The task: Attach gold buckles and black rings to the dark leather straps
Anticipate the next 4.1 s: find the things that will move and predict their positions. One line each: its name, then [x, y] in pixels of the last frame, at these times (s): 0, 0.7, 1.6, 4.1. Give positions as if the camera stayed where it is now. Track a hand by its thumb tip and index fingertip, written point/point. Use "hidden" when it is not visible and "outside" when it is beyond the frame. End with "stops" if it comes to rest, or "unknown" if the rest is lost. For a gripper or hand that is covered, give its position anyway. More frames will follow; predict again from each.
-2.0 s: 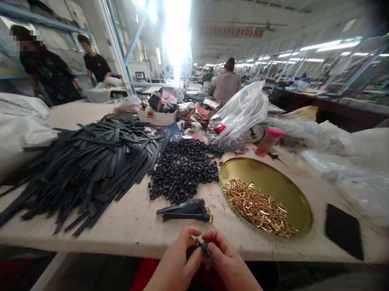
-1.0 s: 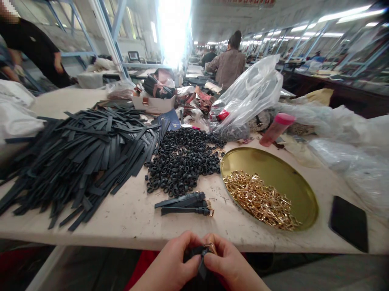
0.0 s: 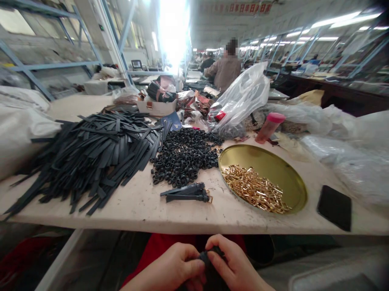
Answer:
dark leather strap: [205, 257] [200, 215] [203, 219] [174, 203]
left hand: [205, 268]/[207, 275] [195, 221]/[198, 233] [202, 219]/[201, 233] [185, 207]/[189, 201]
right hand: [211, 254]/[207, 254] [203, 218]/[199, 219] [207, 217]/[203, 219] [207, 166]/[205, 163]

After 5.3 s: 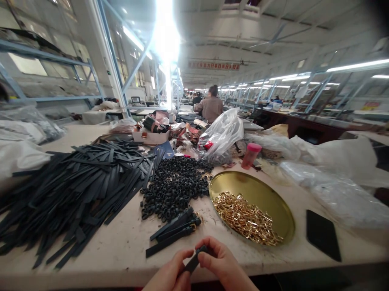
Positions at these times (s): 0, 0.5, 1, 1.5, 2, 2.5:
dark leather strap: [193, 262] [190, 255] [188, 248] [185, 241] [186, 248] [191, 262]
gold buckle: hidden hidden [212, 207] [193, 251] [199, 252] [195, 254]
right hand: [196, 258]/[196, 252] [221, 206]/[219, 211] [214, 206]/[214, 212] [192, 254]/[197, 258] [199, 252]/[198, 246] [197, 252]/[196, 251]

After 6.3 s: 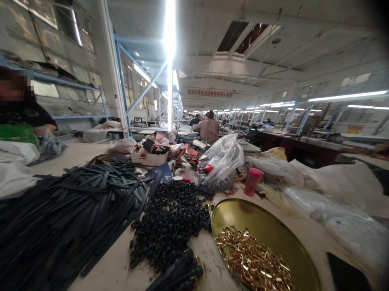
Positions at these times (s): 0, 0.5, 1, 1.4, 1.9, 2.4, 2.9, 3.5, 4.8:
dark leather strap: hidden outside outside outside outside outside [163, 277] [160, 283] [160, 283]
dark leather strap: hidden hidden hidden hidden hidden hidden hidden [155, 247] outside

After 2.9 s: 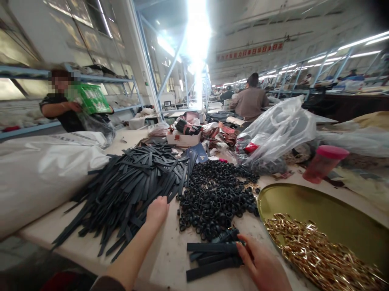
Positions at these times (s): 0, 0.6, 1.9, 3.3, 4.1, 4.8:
dark leather strap: hidden [200, 220] outside [239, 233] [245, 260] [251, 274]
gold buckle: hidden hidden hidden [264, 224] [255, 283] [248, 275]
left hand: [171, 205]/[170, 201] [190, 227]/[196, 229] outside [241, 240]/[241, 252] [248, 277]/[248, 290] [250, 289]/outside
right hand: [241, 247]/[238, 239] [254, 222]/[247, 218] outside/[262, 284] [266, 222]/[266, 232] [258, 283]/[255, 273] [252, 281]/[249, 275]

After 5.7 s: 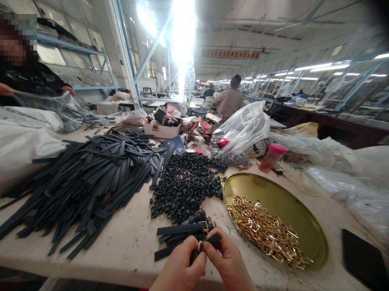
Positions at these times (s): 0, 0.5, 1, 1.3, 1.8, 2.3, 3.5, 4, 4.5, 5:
dark leather strap: [205, 245] [188, 220] [185, 216] [195, 217] [198, 234] [199, 234] [204, 268] outside [204, 268] [194, 226]
gold buckle: [201, 246] hidden hidden hidden hidden hidden [215, 258] [225, 289] [220, 267] hidden
small black ring: hidden hidden [201, 197] [202, 212] [202, 234] hidden hidden hidden hidden hidden
left hand: [205, 252]/[201, 261] [191, 226]/[190, 226] [187, 216]/[186, 224] [195, 220]/[194, 229] [200, 241]/[200, 252] [197, 241]/[201, 232] [203, 280]/[214, 260] outside [205, 272]/[203, 283] [191, 227]/[191, 231]
right hand: [204, 243]/[207, 248] [204, 203]/[201, 210] [202, 200]/[200, 198] [200, 217]/[203, 213] [205, 233]/[205, 231] [201, 234]/[199, 228] [206, 262]/[204, 266] [211, 282]/[204, 281] [206, 261]/[200, 258] [200, 223]/[197, 217]

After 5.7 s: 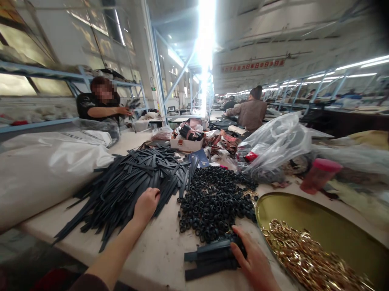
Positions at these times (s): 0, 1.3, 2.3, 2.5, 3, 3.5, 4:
dark leather strap: hidden [234, 234] [249, 260] [236, 245] [244, 246] [249, 260] [247, 281]
gold buckle: hidden hidden hidden hidden [270, 221] [259, 254] [248, 278]
left hand: [161, 193]/[161, 193] [230, 236]/[233, 246] [251, 265]/[246, 250] [243, 250]/[240, 262] [247, 249]/[242, 262] [250, 265]/[253, 280] [250, 285]/outside
right hand: [234, 244]/[233, 229] [237, 219]/[238, 222] [247, 271]/[245, 250] [260, 238]/[256, 235] [272, 224]/[270, 223] [262, 254]/[257, 245] [254, 278]/[248, 275]

